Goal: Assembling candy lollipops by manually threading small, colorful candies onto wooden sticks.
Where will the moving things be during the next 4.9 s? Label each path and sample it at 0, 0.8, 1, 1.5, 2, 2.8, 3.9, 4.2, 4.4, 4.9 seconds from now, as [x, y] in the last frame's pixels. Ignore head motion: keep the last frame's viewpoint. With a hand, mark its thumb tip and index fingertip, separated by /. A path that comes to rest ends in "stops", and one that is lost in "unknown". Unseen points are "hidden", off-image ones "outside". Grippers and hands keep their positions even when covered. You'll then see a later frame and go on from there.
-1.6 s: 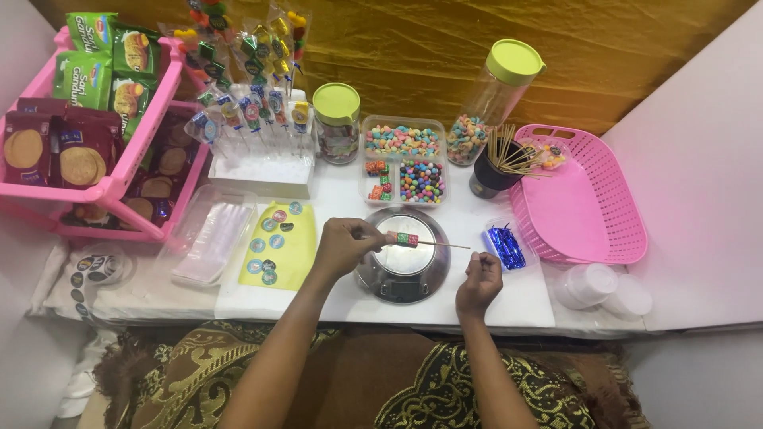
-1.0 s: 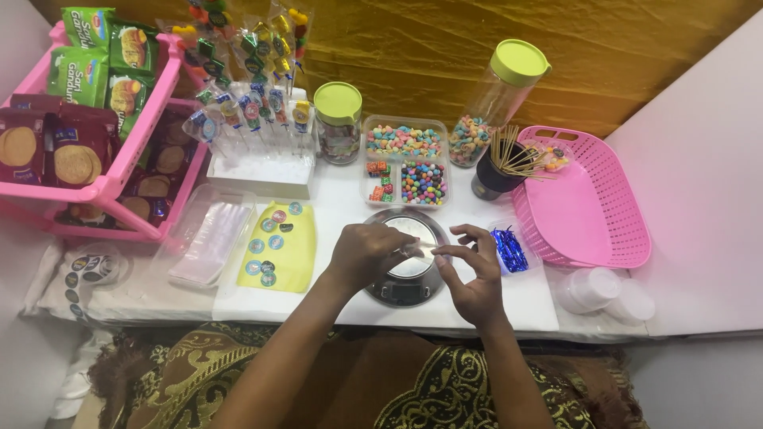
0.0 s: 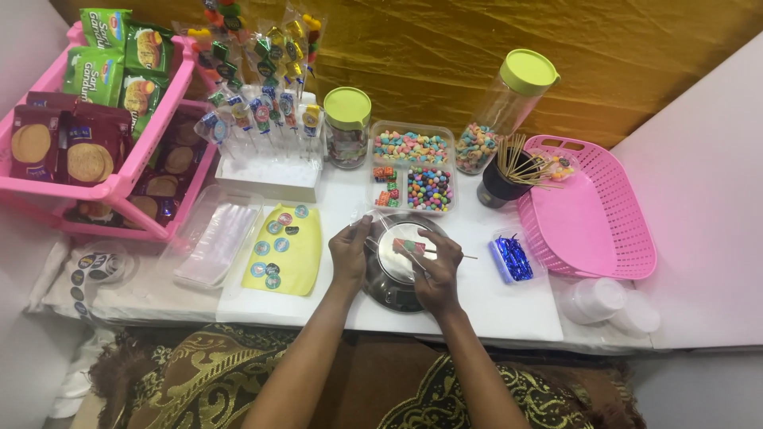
small clear plastic bag: [389, 235] [375, 240] [375, 251] [376, 256] [374, 248] [380, 248] [374, 244] [371, 245] [370, 241] [363, 225]
left hand: [366, 220]/[371, 223] [340, 227]/[351, 222] [343, 226]/[359, 222] [353, 226]/[356, 229] [354, 224]/[362, 224] [369, 248]/[367, 232] [363, 230]/[370, 231] [351, 232]/[363, 222] [354, 229]/[364, 216] [360, 212]/[363, 203]
right hand: [409, 256]/[400, 252] [396, 262]/[394, 247] [395, 268]/[391, 258] [393, 269]/[393, 255] [389, 271]/[392, 255] [399, 267]/[390, 249] [384, 273]/[386, 257] [389, 269]/[392, 249] [391, 266]/[396, 245] [384, 256]/[390, 238]

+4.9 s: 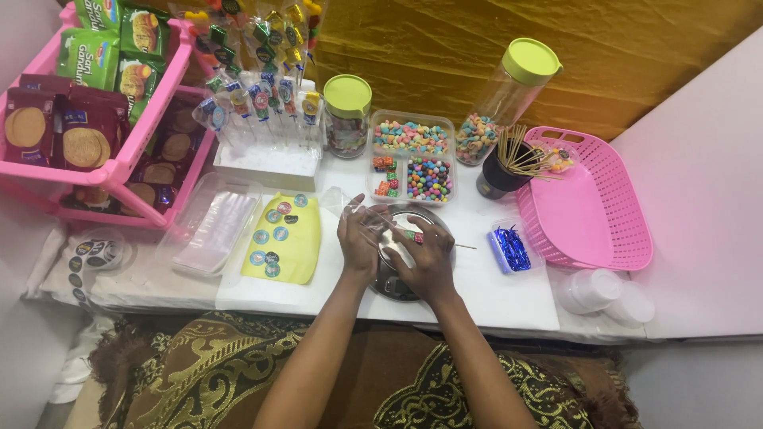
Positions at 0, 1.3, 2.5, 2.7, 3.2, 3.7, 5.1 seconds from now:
wooden stick with colorful candies: [414, 237] [415, 240] [413, 240] [412, 240] [410, 238] [409, 231] [417, 222]
small clear plastic bag: [362, 217] [364, 225] [374, 214] [373, 215] [372, 212] [376, 208] [410, 215]
left hand: [360, 204]/[362, 195] [337, 204]/[341, 193] [373, 210]/[364, 191] [374, 209]/[367, 192] [377, 208]/[369, 192] [386, 208]/[379, 189] [404, 208]/[430, 216]
right hand: [383, 248]/[389, 231] [419, 245]/[426, 235] [414, 248]/[421, 234] [412, 247]/[419, 235] [410, 243]/[417, 234] [409, 236]/[416, 228] [421, 232]/[427, 227]

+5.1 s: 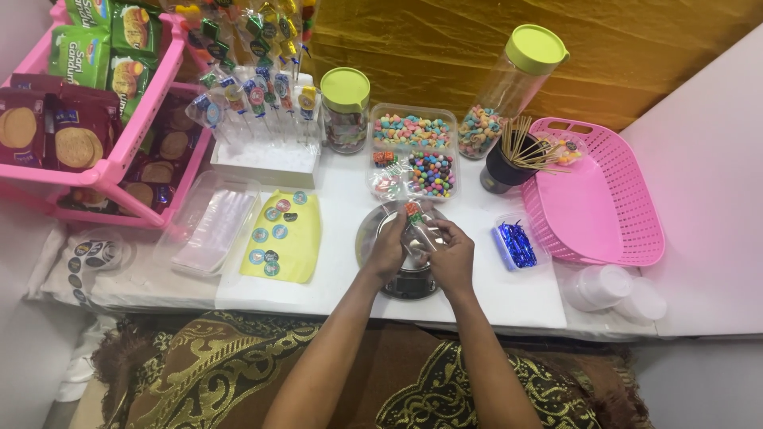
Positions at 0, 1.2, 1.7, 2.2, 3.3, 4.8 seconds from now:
left hand: [403, 206]/[429, 213] [415, 220]/[426, 223] [423, 220]/[433, 212] [422, 221]/[431, 223] [418, 219]/[424, 215] [428, 226]/[434, 221]

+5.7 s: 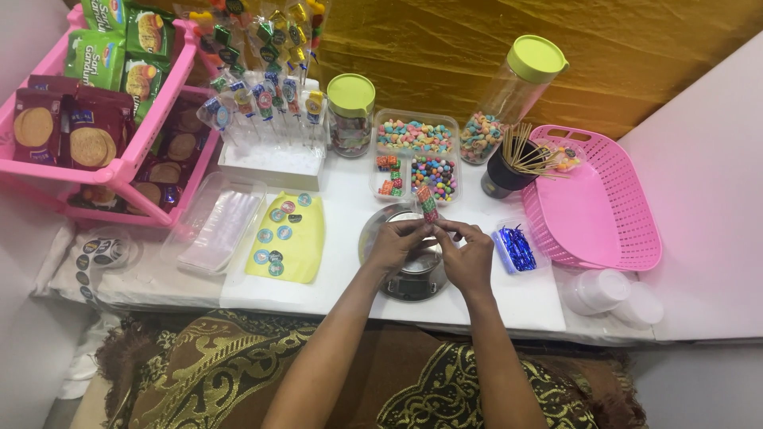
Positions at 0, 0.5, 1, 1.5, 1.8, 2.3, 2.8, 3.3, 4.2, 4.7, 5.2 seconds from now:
wooden stick with colorful candies: [429, 211] [426, 210] [426, 208] [428, 210] [424, 212] [435, 218] [443, 222] [441, 223] [433, 219] stops
small clear plastic bag: [428, 209] [426, 208] [426, 206] [428, 208] [424, 210] [435, 215] [444, 219] [441, 223] [433, 219] stops
blue twist tie: hidden hidden hidden hidden hidden hidden hidden hidden [524, 236] [447, 235] [429, 231]
left hand: [431, 229]/[430, 223] [428, 227]/[431, 224] [423, 221]/[424, 221] [429, 228]/[429, 225] [436, 229]/[432, 230] [439, 234]/[435, 238] [440, 242]/[438, 245] [440, 240]/[435, 246] [434, 235]/[431, 243] stops
right hand: [435, 231]/[437, 226] [431, 231]/[434, 228] [428, 228]/[432, 224] [430, 231]/[432, 226] [427, 234]/[429, 227] [442, 224]/[442, 217] [439, 226]/[435, 234] [513, 251]/[518, 256] [529, 249]/[526, 244] [455, 242]/[447, 232] [438, 231]/[439, 231]

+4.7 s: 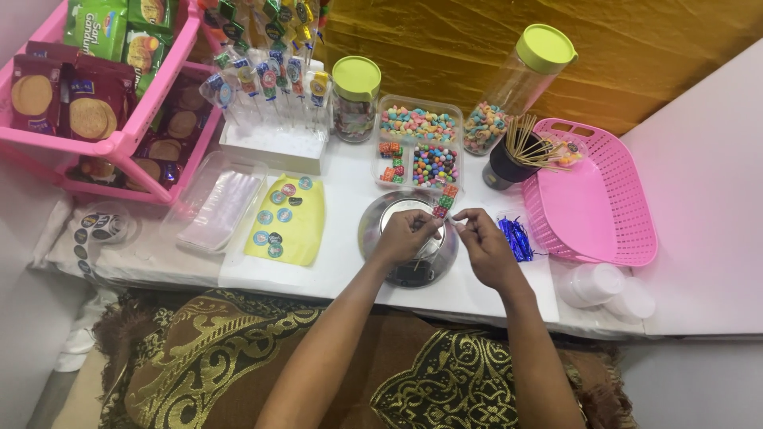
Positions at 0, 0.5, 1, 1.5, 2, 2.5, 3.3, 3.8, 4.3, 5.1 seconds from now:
wooden stick with colorful candies: [442, 207] [440, 206] [435, 200] [439, 208] [430, 200] [434, 201] [440, 200] [429, 193] [428, 195] [436, 197]
small clear plastic bag: [442, 207] [441, 204] [436, 197] [440, 206] [432, 198] [435, 198] [441, 198] [429, 192] [428, 193] [437, 195]
blue twist tie: [453, 223] [435, 218] [426, 209] [431, 221] [429, 213] [429, 212] [429, 210] [416, 202] [414, 205] [424, 212]
left hand: [439, 224]/[437, 230] [437, 223]/[436, 225] [428, 210]/[430, 226] [430, 215]/[432, 232] [424, 209]/[431, 225] [426, 210]/[432, 224] [435, 212]/[430, 212] [423, 208]/[419, 204] [421, 209]/[415, 205] [429, 218]/[423, 206]
right hand: [461, 230]/[453, 219] [444, 219]/[445, 219] [441, 219]/[435, 224] [434, 221]/[432, 224] [435, 217]/[444, 217] [435, 219]/[437, 214] [434, 216]/[432, 213] [427, 208]/[426, 209] [425, 208]/[425, 210] [433, 212]/[433, 213]

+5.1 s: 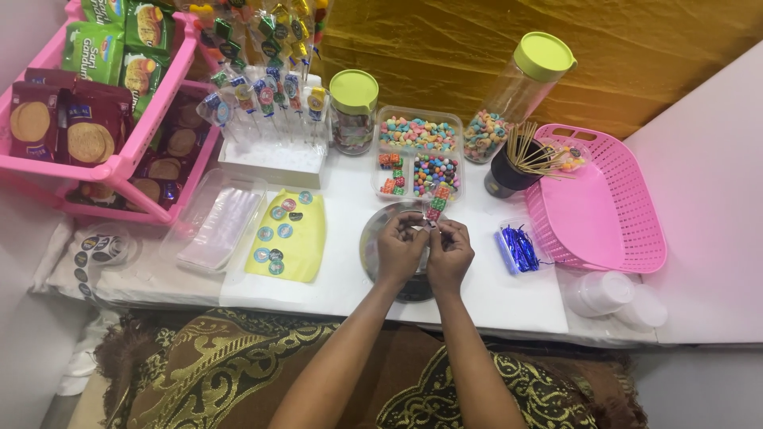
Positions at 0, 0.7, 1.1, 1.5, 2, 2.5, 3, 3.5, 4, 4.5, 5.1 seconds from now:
wooden stick with colorful candies: [435, 210] [435, 216] [434, 216] [431, 216] [430, 215] [427, 213] [430, 210] [429, 211] [422, 213] [425, 213] [411, 213]
small clear plastic bag: [436, 207] [436, 214] [436, 214] [432, 213] [432, 213] [427, 211] [432, 208] [430, 209] [422, 211] [424, 211] [411, 211]

